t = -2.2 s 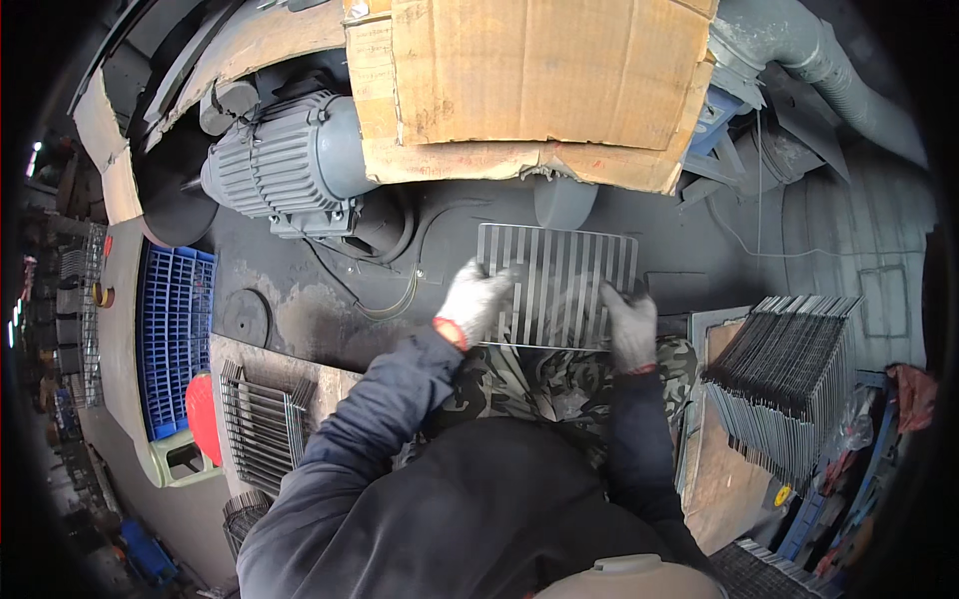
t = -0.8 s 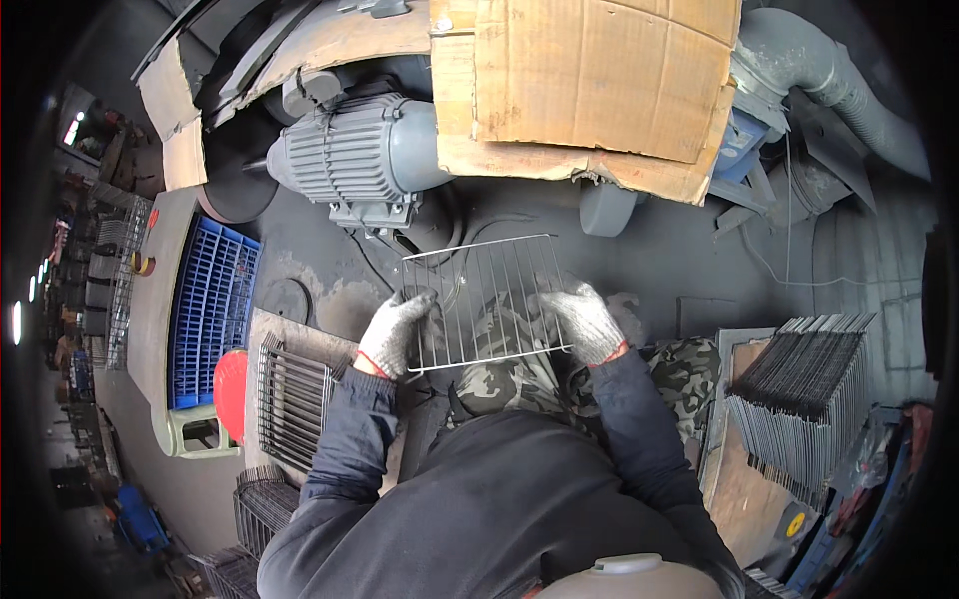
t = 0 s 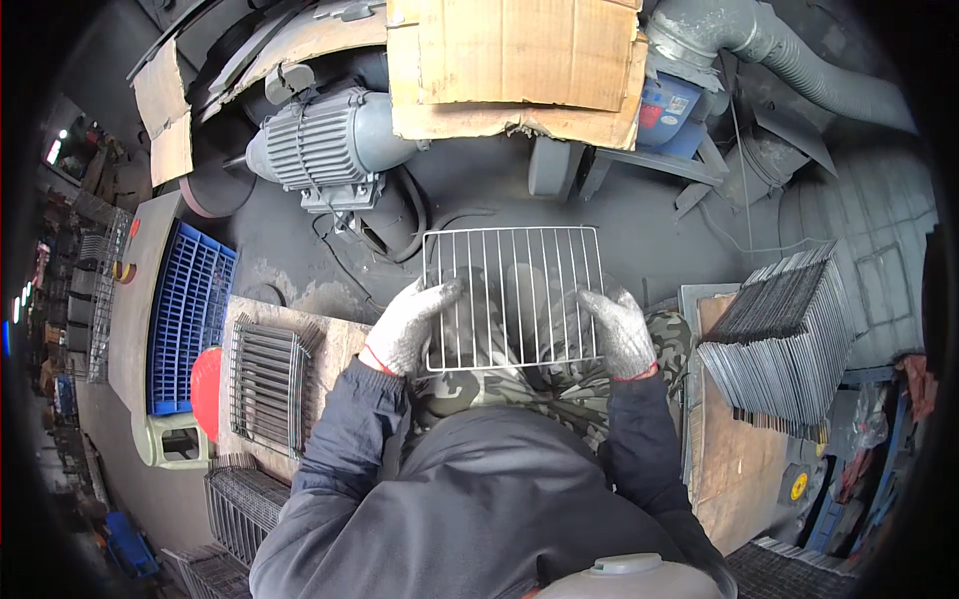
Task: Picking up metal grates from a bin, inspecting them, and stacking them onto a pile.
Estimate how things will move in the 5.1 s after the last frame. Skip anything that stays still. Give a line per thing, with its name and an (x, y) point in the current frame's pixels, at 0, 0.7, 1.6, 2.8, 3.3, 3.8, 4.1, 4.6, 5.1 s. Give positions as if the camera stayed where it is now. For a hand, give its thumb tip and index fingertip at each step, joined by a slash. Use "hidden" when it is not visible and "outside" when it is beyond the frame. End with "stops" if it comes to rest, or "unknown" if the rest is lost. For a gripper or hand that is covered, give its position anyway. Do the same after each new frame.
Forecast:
metal wire grate: (514, 297) (537, 236) (494, 264) (496, 274) (502, 271) stops
left hand: (454, 283)/(468, 279) (487, 223)/(495, 230) (423, 259)/(440, 265) (428, 274)/(447, 280) (435, 266)/(452, 271) (433, 269)/(452, 275) stops
right hand: (584, 295)/(578, 282) (595, 233)/(587, 235) (550, 245)/(538, 250) (549, 251)/(541, 264) (552, 253)/(542, 262) stops

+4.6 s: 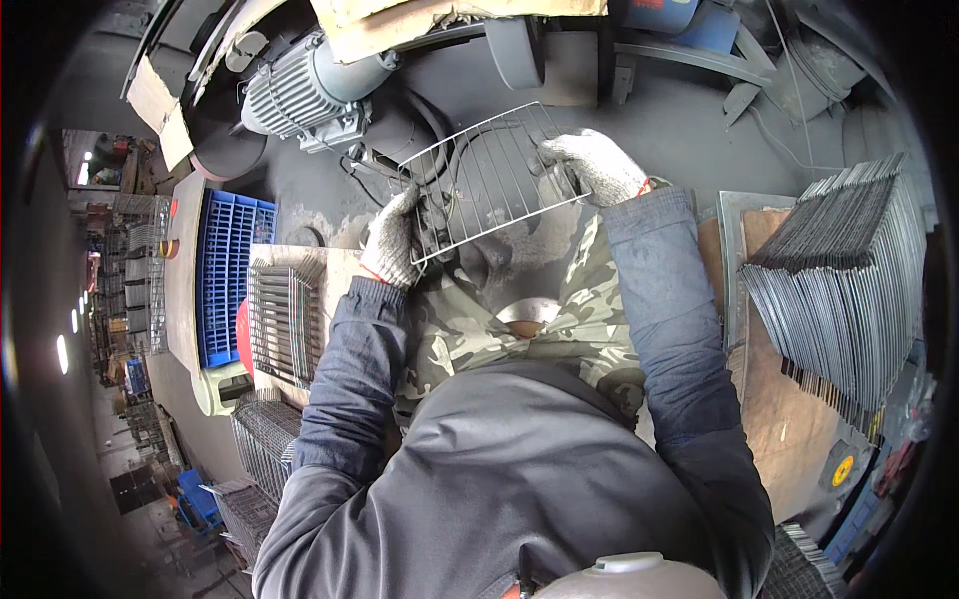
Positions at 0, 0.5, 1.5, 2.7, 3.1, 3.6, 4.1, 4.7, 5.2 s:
metal wire grate: (489, 180) (491, 183) (555, 172) (538, 134) (544, 123) (542, 126) (453, 151) hidden (864, 233)
left hand: (410, 187)/(435, 193) (409, 188)/(436, 195) (482, 153)/(499, 164) (460, 121)/(473, 125) (467, 107)/(482, 112) (460, 100)/(489, 112) (371, 158)/(397, 148) (273, 251)/(267, 234) (251, 293)/(249, 289)
right hand: (547, 151)/(540, 168) (550, 153)/(543, 164) (628, 172)/(617, 166) (622, 133)/(609, 123) (625, 111)/(608, 106) (628, 119)/(613, 115) (531, 130)/(516, 128) unknown

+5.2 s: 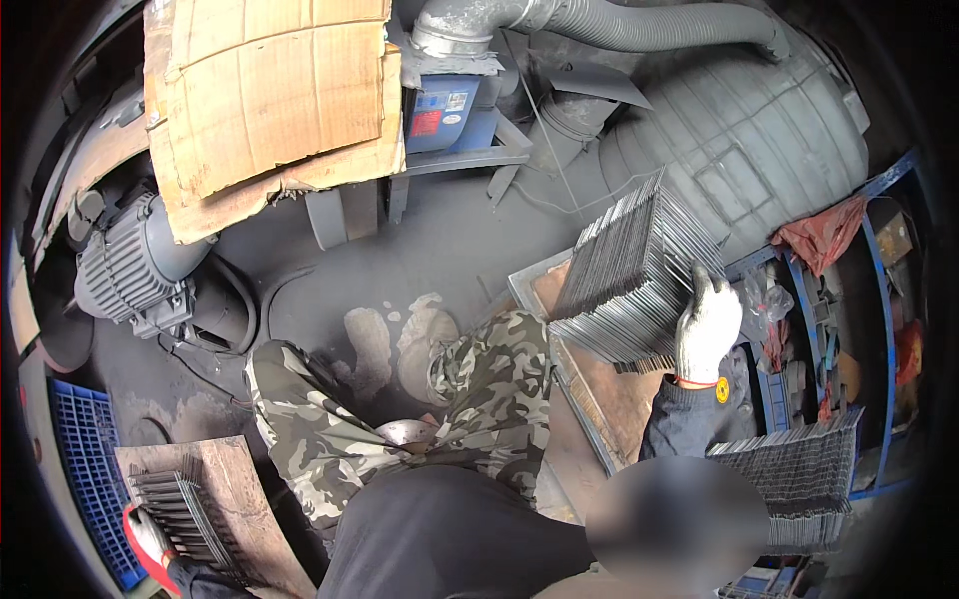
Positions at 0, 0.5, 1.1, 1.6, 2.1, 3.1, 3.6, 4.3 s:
metal wire grate: hidden (108, 502) (349, 313) (364, 297) (361, 302) (368, 295) (374, 295) (382, 292)
left hand: (137, 506)/(132, 502) (85, 494)/(73, 489) (310, 305)/(261, 282) (313, 291)/(312, 293) (314, 292)/(312, 299) (327, 298)/(324, 294) (325, 293)/(321, 296) (334, 296)/(328, 294)
right hand: (703, 294)/(702, 263) (643, 353)/(678, 320) (395, 292)/(397, 295) (404, 272)/(404, 274) (398, 268)/(405, 268) (410, 267)/(424, 276) (414, 269)/(411, 274) (418, 261)/(412, 262)

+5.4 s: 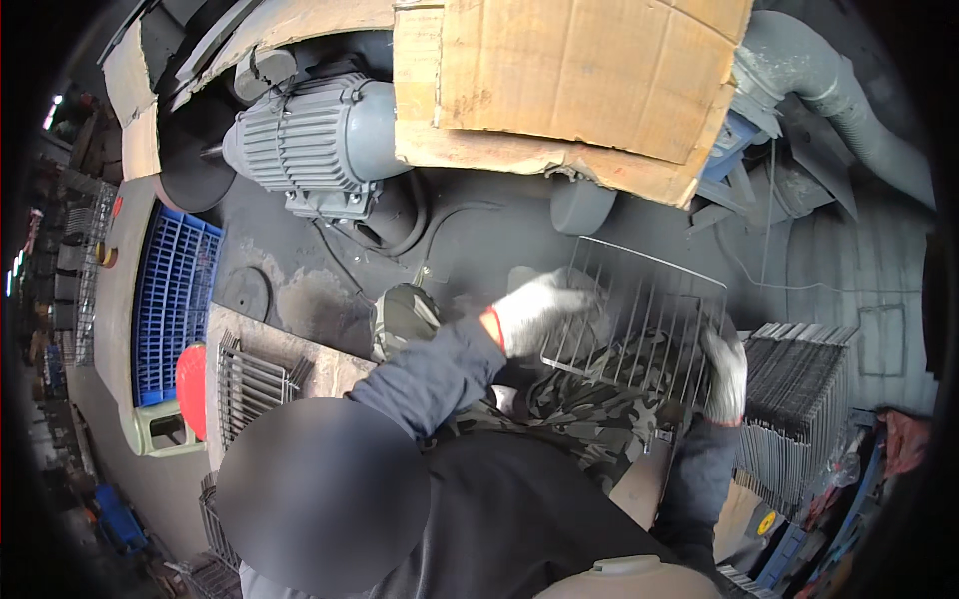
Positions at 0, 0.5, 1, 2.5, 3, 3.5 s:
metal wire grate: (635, 322) (667, 295) (599, 316) (498, 275) (641, 353) (554, 341)
left hand: (587, 300)/(593, 286) (574, 315)/(538, 259) (557, 285)/(543, 278) (447, 251)/(455, 251) (587, 339)/(583, 318) (500, 327)/(492, 310)
right hand: (704, 333)/(705, 312) (680, 341)/(691, 324) (655, 326)/(656, 309) (569, 279)/(541, 278) (680, 385)/(690, 361) (608, 363)/(618, 346)

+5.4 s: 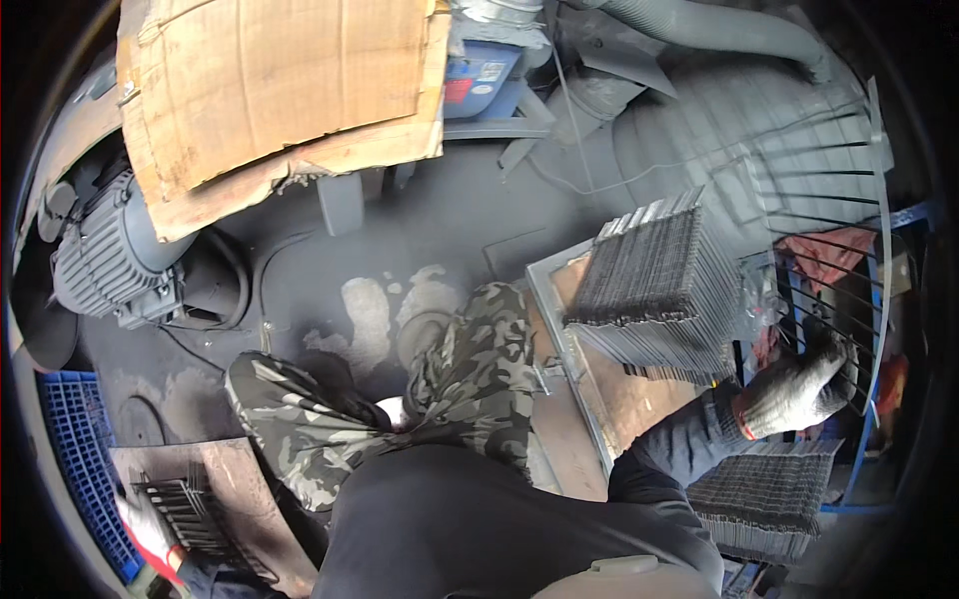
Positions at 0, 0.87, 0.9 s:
metal wire grate: (829, 240) (647, 258) (647, 258)
metal wire grate: hidden (115, 519) (118, 477)
left hand: (134, 483)/(116, 473) (97, 493)/(84, 479) (105, 467)/(91, 449)
right hand: (830, 334)/(827, 323) (712, 335)/(738, 311) (693, 342)/(720, 316)

